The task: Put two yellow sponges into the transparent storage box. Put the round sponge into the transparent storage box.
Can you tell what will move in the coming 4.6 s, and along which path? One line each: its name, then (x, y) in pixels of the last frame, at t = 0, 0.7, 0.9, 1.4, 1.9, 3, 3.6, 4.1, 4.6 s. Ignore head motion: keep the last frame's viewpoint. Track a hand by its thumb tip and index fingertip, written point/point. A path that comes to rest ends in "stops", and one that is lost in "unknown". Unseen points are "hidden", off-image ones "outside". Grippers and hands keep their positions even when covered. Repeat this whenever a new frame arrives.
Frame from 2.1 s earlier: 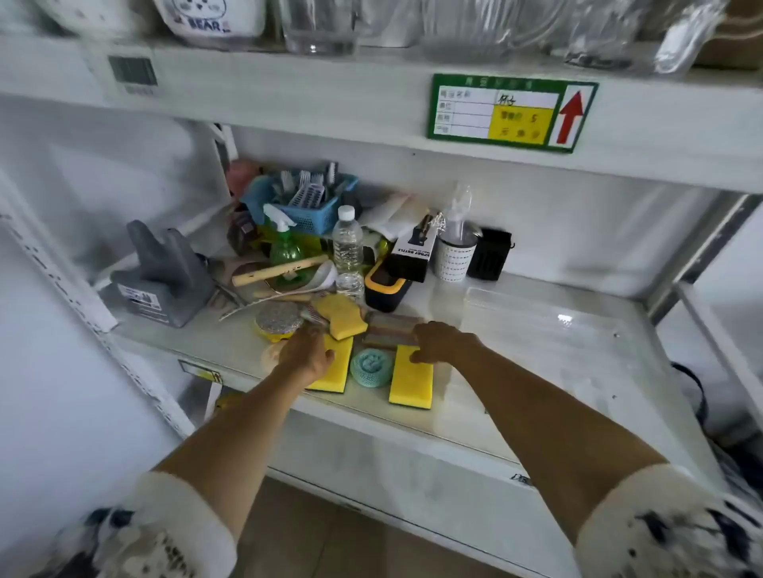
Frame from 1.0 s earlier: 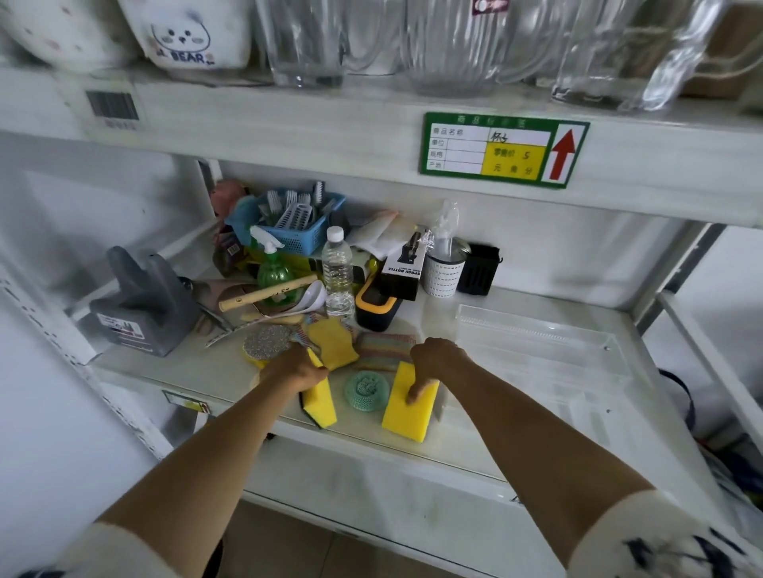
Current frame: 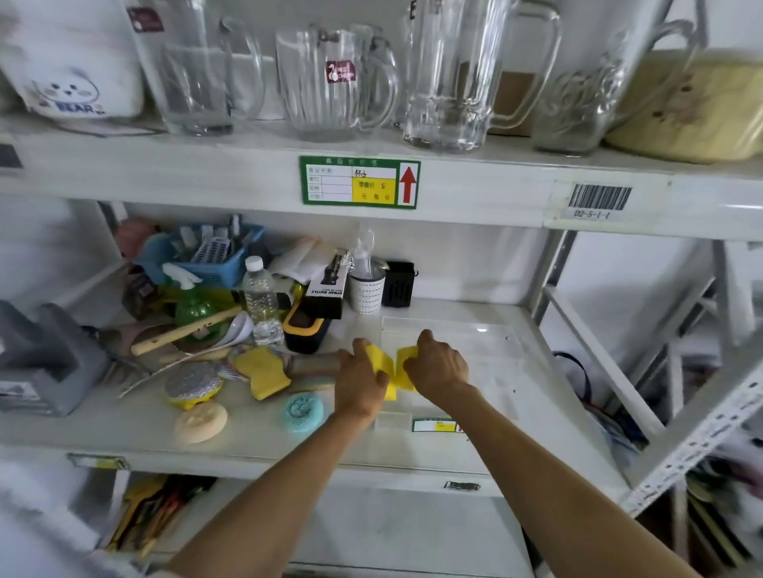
rectangular yellow sponge with green backing: (380, 367) (394, 381) (394, 379) (390, 386) stops
rectangular yellow sponge with green backing: (407, 367) (404, 400) (405, 400) (407, 391) stops
round beige sponge: (200, 422) (200, 422) (200, 422) (200, 422) (204, 418) (390, 326) (442, 388) (431, 393) (431, 393)
round teal sponge: (302, 412) (302, 412) (302, 412) (302, 412) (291, 413) (439, 333) (475, 395) (480, 397) (480, 397)
left hand: (381, 373)/(366, 348) (395, 389)/(387, 367) (395, 386)/(387, 364) (296, 375)/(295, 367) (197, 410)/(172, 416) (386, 319)/(377, 307) (431, 376)/(429, 365) (436, 367)/(428, 360) (318, 341)/(322, 344)
right hand: (419, 359)/(424, 348) (406, 385)/(408, 384) (404, 383)/(407, 384) (315, 358)/(316, 352) (293, 405)/(309, 389) (441, 325)/(451, 318) (487, 385)/(491, 378) (481, 370)/(492, 361) (357, 329)/(358, 321)

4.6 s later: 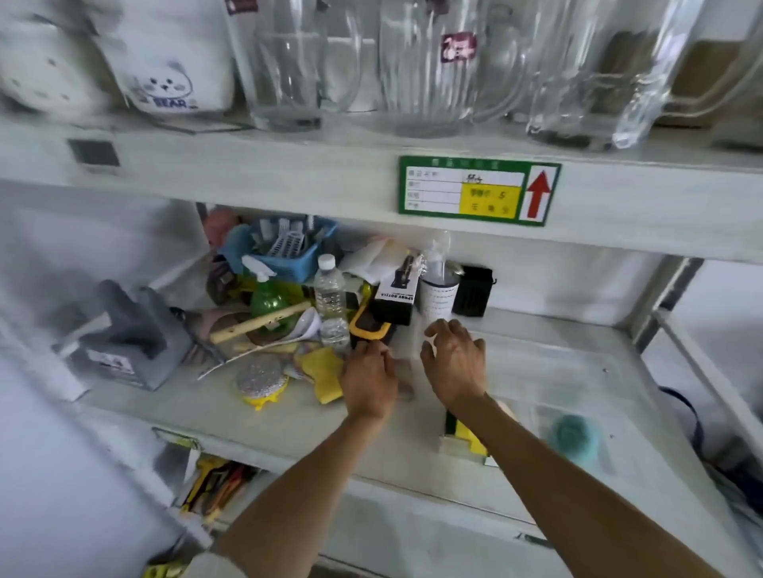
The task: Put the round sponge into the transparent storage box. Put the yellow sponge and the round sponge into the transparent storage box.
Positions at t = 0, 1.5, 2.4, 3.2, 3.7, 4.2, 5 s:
round silver and yellow scrubber sponge: (261, 380) (259, 375) (353, 327) (527, 324) (521, 330) (486, 335) (475, 342)
wavy yellow sponge: (323, 372) (315, 375) (402, 328) (633, 389) (637, 396) (640, 417) (623, 428)
left hand: (386, 352)/(389, 354) (267, 384)/(230, 373) (356, 326)/(331, 314) (524, 326)/(505, 309) (520, 334)/(503, 317) (482, 334)/(467, 315) (474, 346)/(450, 329)
right hand: (429, 344)/(431, 334) (314, 383)/(336, 363) (399, 330)/(423, 312) (637, 385)/(661, 388) (635, 391)/(662, 391) (641, 407)/(667, 413) (616, 426)/(662, 404)

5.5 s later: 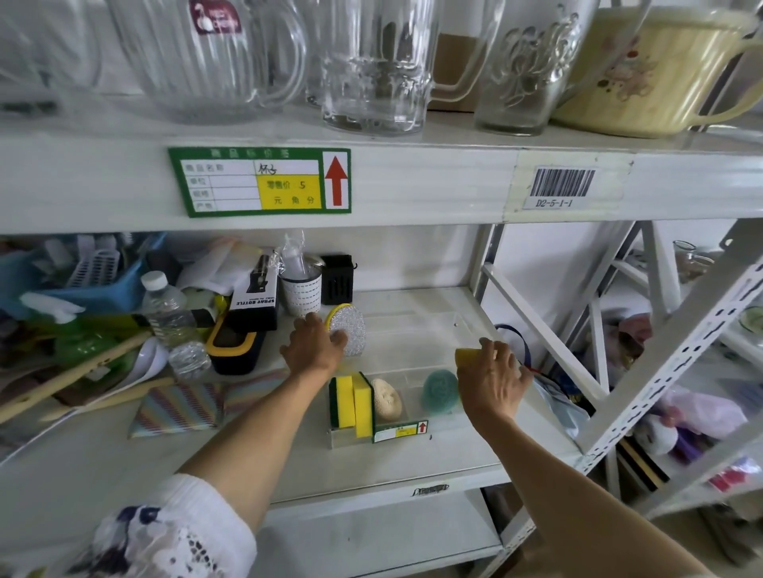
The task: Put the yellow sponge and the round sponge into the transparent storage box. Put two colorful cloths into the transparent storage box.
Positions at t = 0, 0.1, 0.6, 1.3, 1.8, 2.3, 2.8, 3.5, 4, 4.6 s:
rainbow striped cloth: (178, 408) (178, 408) (178, 408) (208, 411) (197, 436) (216, 320) (366, 257) (396, 326) (392, 331) (390, 329)
rainbow striped cloth: (252, 393) (252, 393) (252, 393) (243, 406) (253, 417) (272, 313) (404, 303) (428, 327) (423, 330) (434, 331)
left hand: (341, 331)/(317, 326) (335, 323)/(313, 320) (192, 384)/(185, 383) (190, 423)/(188, 386) (191, 423)/(163, 413) (201, 315)/(187, 317) (354, 270)/(353, 253) (402, 310)/(407, 303) (387, 309)/(400, 299) (342, 288)/(346, 278)
right hand: (469, 367)/(483, 348) (460, 355)/(472, 336) (259, 369)/(260, 342) (241, 411)/(247, 382) (231, 417)/(257, 383) (281, 311)/(294, 309) (421, 307)/(421, 299) (436, 322)/(430, 307) (434, 318)/(424, 306) (396, 311)/(393, 309)

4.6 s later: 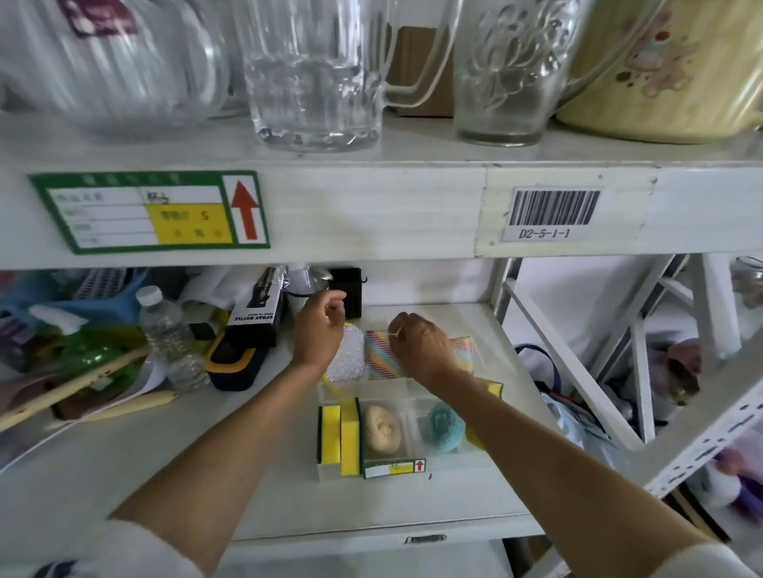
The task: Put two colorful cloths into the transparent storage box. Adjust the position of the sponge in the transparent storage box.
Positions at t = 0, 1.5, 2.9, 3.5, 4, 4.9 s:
rectangular yellow sponge with green backing: (329, 434) (318, 428) (322, 415) (324, 428) stops
rectangular yellow sponge with green backing: (351, 437) (335, 424) (340, 420) (336, 433) (334, 435) (343, 427)
round beige sponge: (381, 429) (381, 429) (381, 429) hidden hidden (394, 440)
left hand: (338, 308)/(343, 297) (330, 449)/(328, 398) (330, 411)/(328, 392) (333, 431)/(325, 402) (335, 436)/(328, 401) (382, 415)/(379, 403)
right hand: (395, 335)/(393, 332) (336, 440)/(336, 380) (344, 421)/(344, 381) (339, 436)/(344, 393) (340, 436)/(347, 391) (442, 412)/(438, 394)

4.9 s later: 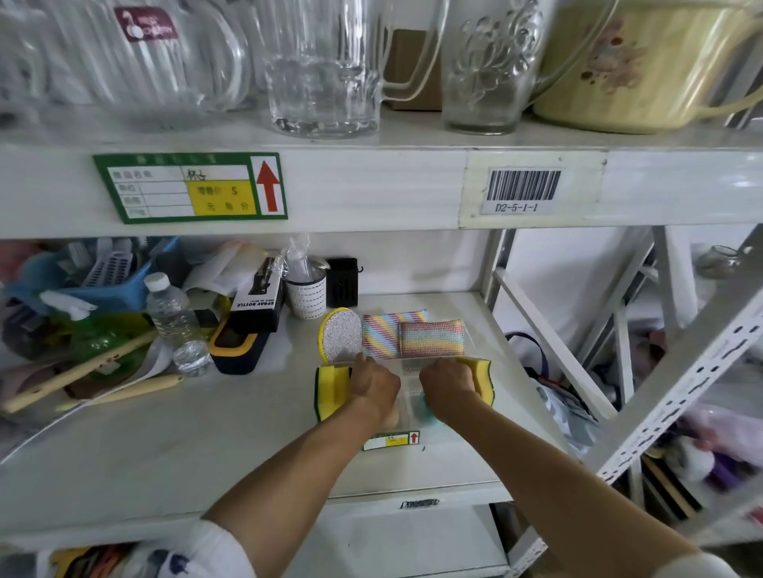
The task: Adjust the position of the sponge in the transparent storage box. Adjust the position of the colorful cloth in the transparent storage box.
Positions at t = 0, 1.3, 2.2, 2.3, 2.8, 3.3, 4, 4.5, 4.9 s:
round beige sponge: (391, 414) (375, 416) (370, 405) stops
wavy yellow sponge: (480, 381) (480, 381) (473, 385) (470, 388) (470, 395) stops
left hand: (379, 391)/(376, 381) (385, 384)/(376, 374) (462, 383)/(468, 368) (461, 384)/(470, 370) (452, 386)/(463, 361) (394, 341)/(402, 324) (325, 349)/(323, 347) (321, 331)/(327, 325) (322, 327)/(329, 313)
right hand: (435, 388)/(431, 372) (439, 384)/(434, 362) (478, 354)/(490, 354) (475, 360)/(488, 357) (485, 367)/(486, 367) (452, 345)/(455, 336) (363, 323)/(344, 302) (362, 313)/(364, 311) (376, 321)/(372, 317)

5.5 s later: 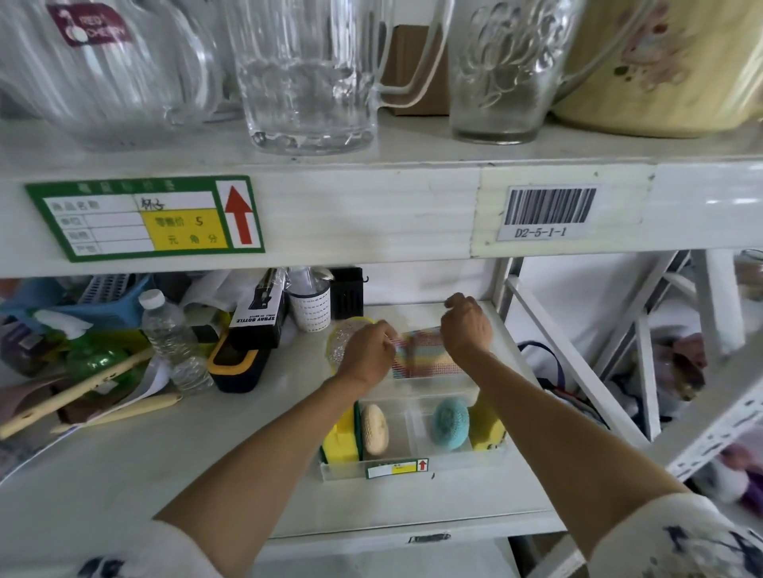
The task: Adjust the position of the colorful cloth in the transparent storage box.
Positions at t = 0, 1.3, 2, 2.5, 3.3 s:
rainbow striped cloth: (407, 349) (421, 337) stops
left hand: (385, 343)/(392, 338) (398, 366)/(395, 363) (381, 332)/(383, 321) (316, 382)/(315, 386) (309, 382)/(305, 389)
right hand: (457, 313)/(450, 302) (459, 336)/(457, 336) (473, 328)/(474, 313) (498, 366)/(498, 372) (484, 379)/(485, 380)

